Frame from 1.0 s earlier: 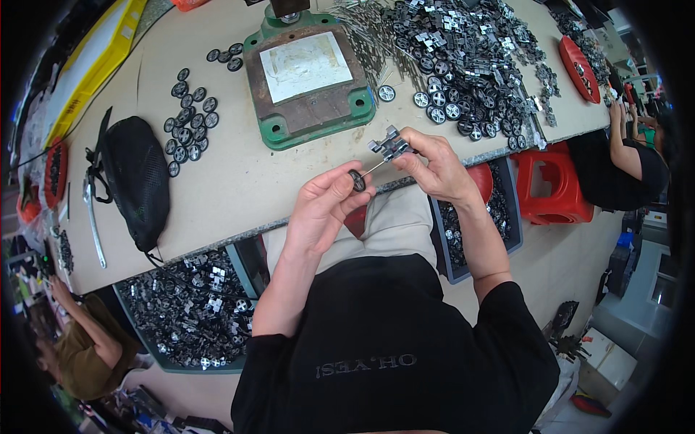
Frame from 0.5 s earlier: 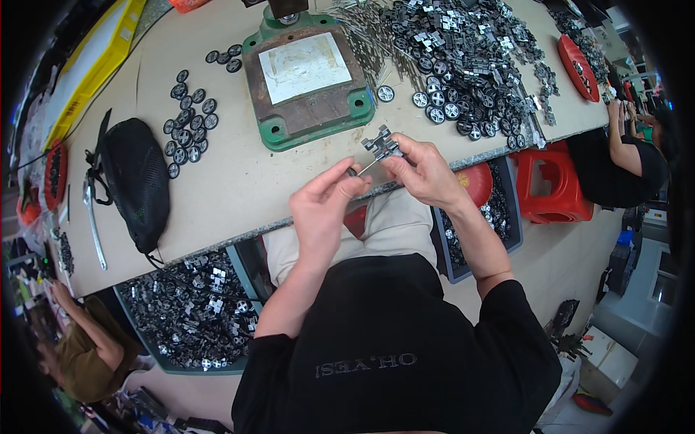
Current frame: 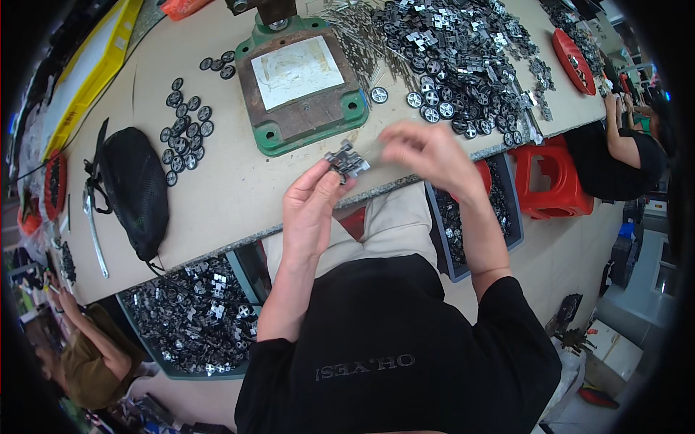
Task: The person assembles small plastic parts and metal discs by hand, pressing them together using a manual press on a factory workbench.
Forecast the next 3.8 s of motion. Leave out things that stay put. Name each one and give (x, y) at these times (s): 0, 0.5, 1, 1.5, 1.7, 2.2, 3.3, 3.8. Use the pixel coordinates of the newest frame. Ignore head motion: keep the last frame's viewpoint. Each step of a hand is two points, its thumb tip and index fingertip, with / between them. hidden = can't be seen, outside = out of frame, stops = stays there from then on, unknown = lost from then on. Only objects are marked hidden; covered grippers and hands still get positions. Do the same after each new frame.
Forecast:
small metal and plastic chassis: (347, 162) (343, 158) (348, 159) (346, 164) (345, 163) (351, 165) (291, 55) (275, 69)
black wheel with axle: hidden hidden hidden hidden hidden hidden (297, 64) (282, 77)
black and silver wheel: (379, 95) (377, 109) (367, 141) (365, 149) (367, 145) (367, 146) (291, 43) (270, 60)
left hand: (331, 176)/(336, 157) (328, 171)/(337, 156) (340, 175)/(340, 159) (335, 179)/(342, 162) (342, 183)/(336, 164) (337, 180)/(342, 168) (296, 59)/(284, 49) (280, 72)/(271, 64)
right hand: (390, 150)/(384, 142) (386, 118)/(386, 104) (380, 150)/(379, 139) (377, 155)/(376, 146) (376, 155)/(375, 144) (376, 154)/(373, 142) (406, 124)/(401, 104) unknown

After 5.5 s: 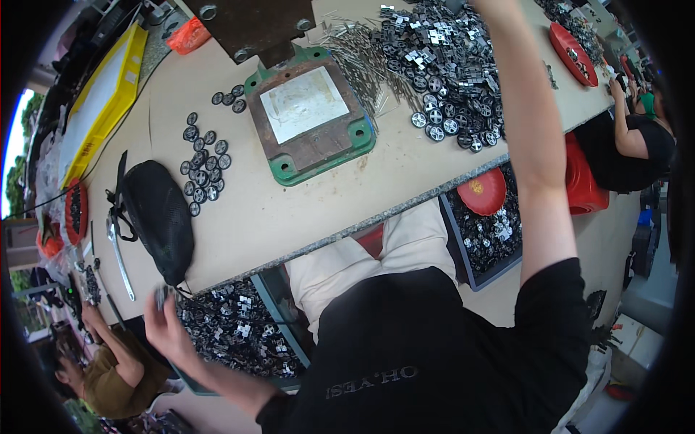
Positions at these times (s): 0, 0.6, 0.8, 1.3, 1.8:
black and silver wheel: (224, 162) (224, 162) (239, 166) (283, 178) (335, 194)
thin metal axle: hidden hidden (370, 108) (345, 160) (325, 188)
left hand: (169, 308)/(157, 298) (215, 218)/(205, 211) (215, 178)/(203, 171) (268, 183)/(269, 172) (315, 199)/(322, 180)
right hand: outside (385, 109)/(386, 107) (384, 107)/(384, 105) (353, 152)/(349, 148) (334, 186)/(331, 177)

